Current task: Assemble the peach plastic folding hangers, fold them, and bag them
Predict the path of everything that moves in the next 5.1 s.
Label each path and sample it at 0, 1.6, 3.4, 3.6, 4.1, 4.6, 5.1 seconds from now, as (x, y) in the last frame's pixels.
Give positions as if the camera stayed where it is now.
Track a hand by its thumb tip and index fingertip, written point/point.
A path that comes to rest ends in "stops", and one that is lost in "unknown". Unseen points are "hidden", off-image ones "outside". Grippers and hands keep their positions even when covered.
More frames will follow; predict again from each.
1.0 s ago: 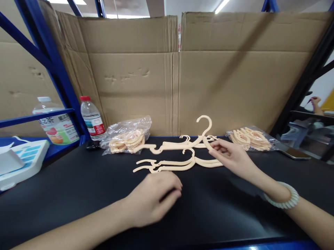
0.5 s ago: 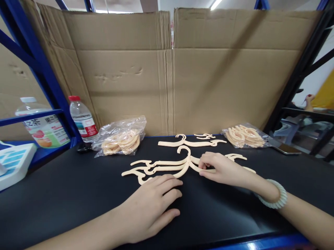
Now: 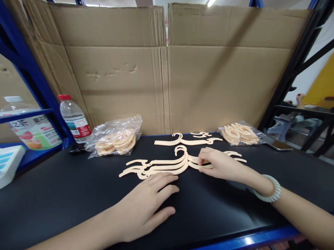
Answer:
small peach hanger end piece: (200, 136) (200, 136) (200, 136) (200, 136) (200, 136) (198, 133) (170, 163)
right hand: (202, 168)/(202, 169) (203, 161)/(194, 151) (203, 159)/(193, 151) (204, 142)/(195, 141) (201, 136)/(200, 134) (198, 134)/(197, 134) (168, 163)/(169, 165)

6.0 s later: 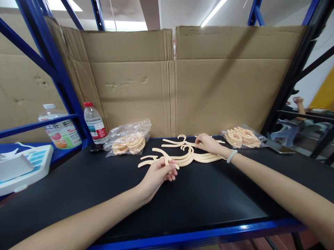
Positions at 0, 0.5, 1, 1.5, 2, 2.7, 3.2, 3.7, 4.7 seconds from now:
peach folding hanger: (185, 143) (195, 133) (200, 137) (200, 143) (201, 143) (201, 145) (197, 143) (193, 141) (193, 154)
small peach hanger end piece: (166, 157) (150, 146) (150, 142) (154, 146) (153, 147) (151, 148) (149, 149) (147, 150) (152, 170)
left hand: (179, 165)/(177, 166) (163, 147)/(160, 150) (158, 144)/(153, 147) (163, 151)/(157, 152) (161, 151)/(157, 153) (163, 157)/(156, 154) (162, 154)/(155, 154) (160, 153)/(156, 153) (184, 203)/(196, 198)
right hand: (196, 144)/(197, 146) (205, 144)/(203, 141) (207, 147)/(206, 145) (207, 149)/(205, 147) (208, 149)/(205, 146) (208, 150)/(204, 150) (207, 150)/(204, 149) (205, 150)/(202, 148) (209, 163)/(207, 165)

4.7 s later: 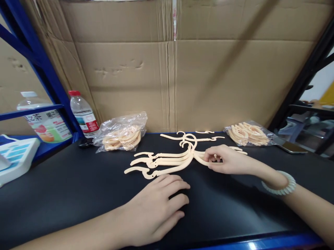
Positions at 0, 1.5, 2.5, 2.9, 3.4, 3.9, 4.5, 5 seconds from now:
small peach hanger end piece: (143, 172) (147, 162) stops
left hand: (180, 215)/(195, 209) (179, 199)/(184, 185) (179, 203)/(189, 190) stops
right hand: (211, 164)/(209, 166) (213, 159)/(210, 160) (207, 177)/(209, 177) (204, 186)/(208, 184) (202, 181)/(210, 180) (213, 213)/(219, 207) (217, 179)/(212, 188) (218, 135)/(212, 141)

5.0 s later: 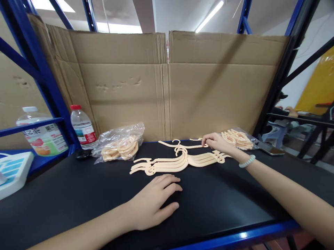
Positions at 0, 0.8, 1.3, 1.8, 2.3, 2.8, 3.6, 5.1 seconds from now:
peach folding hanger: (179, 146) (179, 146) (179, 146) (179, 146) (179, 146) (185, 134) (189, 144) (187, 146)
small peach hanger end piece: (198, 140) (197, 140) (186, 137) (162, 170) (147, 163) (142, 159) (144, 154) (145, 156)
left hand: (176, 205)/(184, 194) (176, 207)/(184, 195) (175, 197)/(181, 186) (170, 170)/(169, 177) (162, 164)/(157, 170) (157, 160)/(152, 164) (153, 156)/(155, 158) (156, 160)/(151, 164)
right hand: (209, 142)/(204, 147) (199, 141)/(199, 139) (194, 140)/(191, 140) (172, 166)/(172, 168) (190, 147)/(189, 149) (197, 143)/(196, 143) (200, 154)/(196, 152) (200, 155)/(195, 152)

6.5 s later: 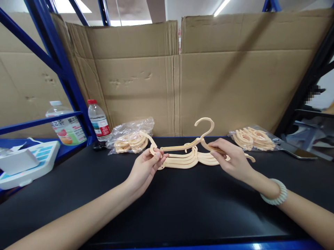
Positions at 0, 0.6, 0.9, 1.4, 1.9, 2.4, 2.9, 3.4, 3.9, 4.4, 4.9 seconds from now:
peach folding hanger: (197, 155) (197, 155) (197, 155) (197, 155) (197, 155) (197, 155) (197, 155) (197, 155) (197, 155) (198, 151) (193, 144)
peach folding hanger: (197, 158) (197, 158) (197, 158) (197, 158) (197, 158) (197, 158) (197, 158) (197, 158) (197, 158) (198, 154) (193, 146)
peach folding hanger: (200, 140) (205, 139) (205, 140) (205, 141) (204, 142) (203, 146) (201, 148) (203, 132) (200, 160) (199, 158) (193, 149)
small peach hanger end piece: (152, 145) (155, 142) (155, 143) (157, 146) (155, 147) (155, 147) (153, 148) (151, 142) (150, 175) (156, 160) (157, 150)
peach folding hanger: (196, 153) (196, 153) (196, 153) (196, 153) (196, 153) (196, 153) (196, 153) (196, 153) (196, 153) (197, 149) (192, 142)
peach folding hanger: (194, 151) (194, 151) (194, 151) (194, 151) (194, 151) (194, 151) (194, 151) (194, 151) (194, 151) (195, 147) (190, 140)
left hand: (164, 154)/(160, 154) (163, 148)/(161, 152) (164, 148)/(163, 153) (166, 152)/(164, 155) (164, 153)/(162, 157) (165, 153)/(160, 158) (164, 154)/(158, 157) (174, 165)/(175, 164) (186, 199)/(196, 182) (184, 192)/(185, 166) (180, 174)/(180, 155)
right hand: (213, 152)/(207, 148) (216, 150)/(212, 147) (217, 150)/(212, 147) (218, 150)/(212, 147) (217, 151)/(211, 148) (217, 153)/(211, 150) (217, 156)/(209, 152) (214, 148)/(209, 145) (218, 168)/(217, 171) (205, 169)/(205, 155) (203, 153)/(198, 145)

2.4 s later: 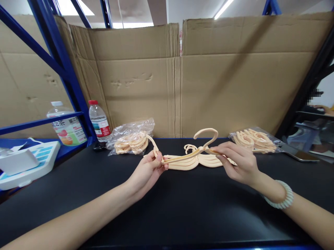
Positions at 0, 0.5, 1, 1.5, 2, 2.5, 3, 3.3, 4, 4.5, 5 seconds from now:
peach folding hanger: (198, 158) (198, 158) (198, 158) (198, 158) (199, 153) (193, 146) stops
peach folding hanger: (199, 160) (199, 160) (199, 160) (199, 160) (199, 156) (193, 148) stops
peach folding hanger: (204, 148) (202, 149) (204, 133) (201, 162) (200, 160) (194, 151) stops
small peach hanger end piece: (156, 149) (153, 149) (152, 143) (151, 177) (156, 161) (157, 151) (156, 150) (157, 151) (156, 154) stops
peach folding hanger: (196, 154) (196, 154) (196, 154) (196, 154) (198, 150) (192, 143) stops
peach folding hanger: (195, 153) (195, 153) (195, 153) (195, 153) (196, 149) (191, 142) stops
left hand: (166, 155)/(161, 159) (165, 155)/(159, 159) (174, 167)/(175, 165) (186, 201)/(196, 184) (184, 194)/(186, 167) (181, 176)/(181, 157) (179, 175)/(178, 157) (177, 174)/(178, 160) (180, 181)/(189, 175) stops
right hand: (218, 155)/(212, 151) (218, 158)/(210, 154) (215, 150)/(210, 147) (219, 170)/(218, 173) (206, 171)/(206, 156) (204, 155)/(199, 147) (207, 155)/(201, 152) (209, 156)/(204, 154) (212, 159)/(207, 156) (224, 162)/(215, 153) (232, 156)/(224, 150)

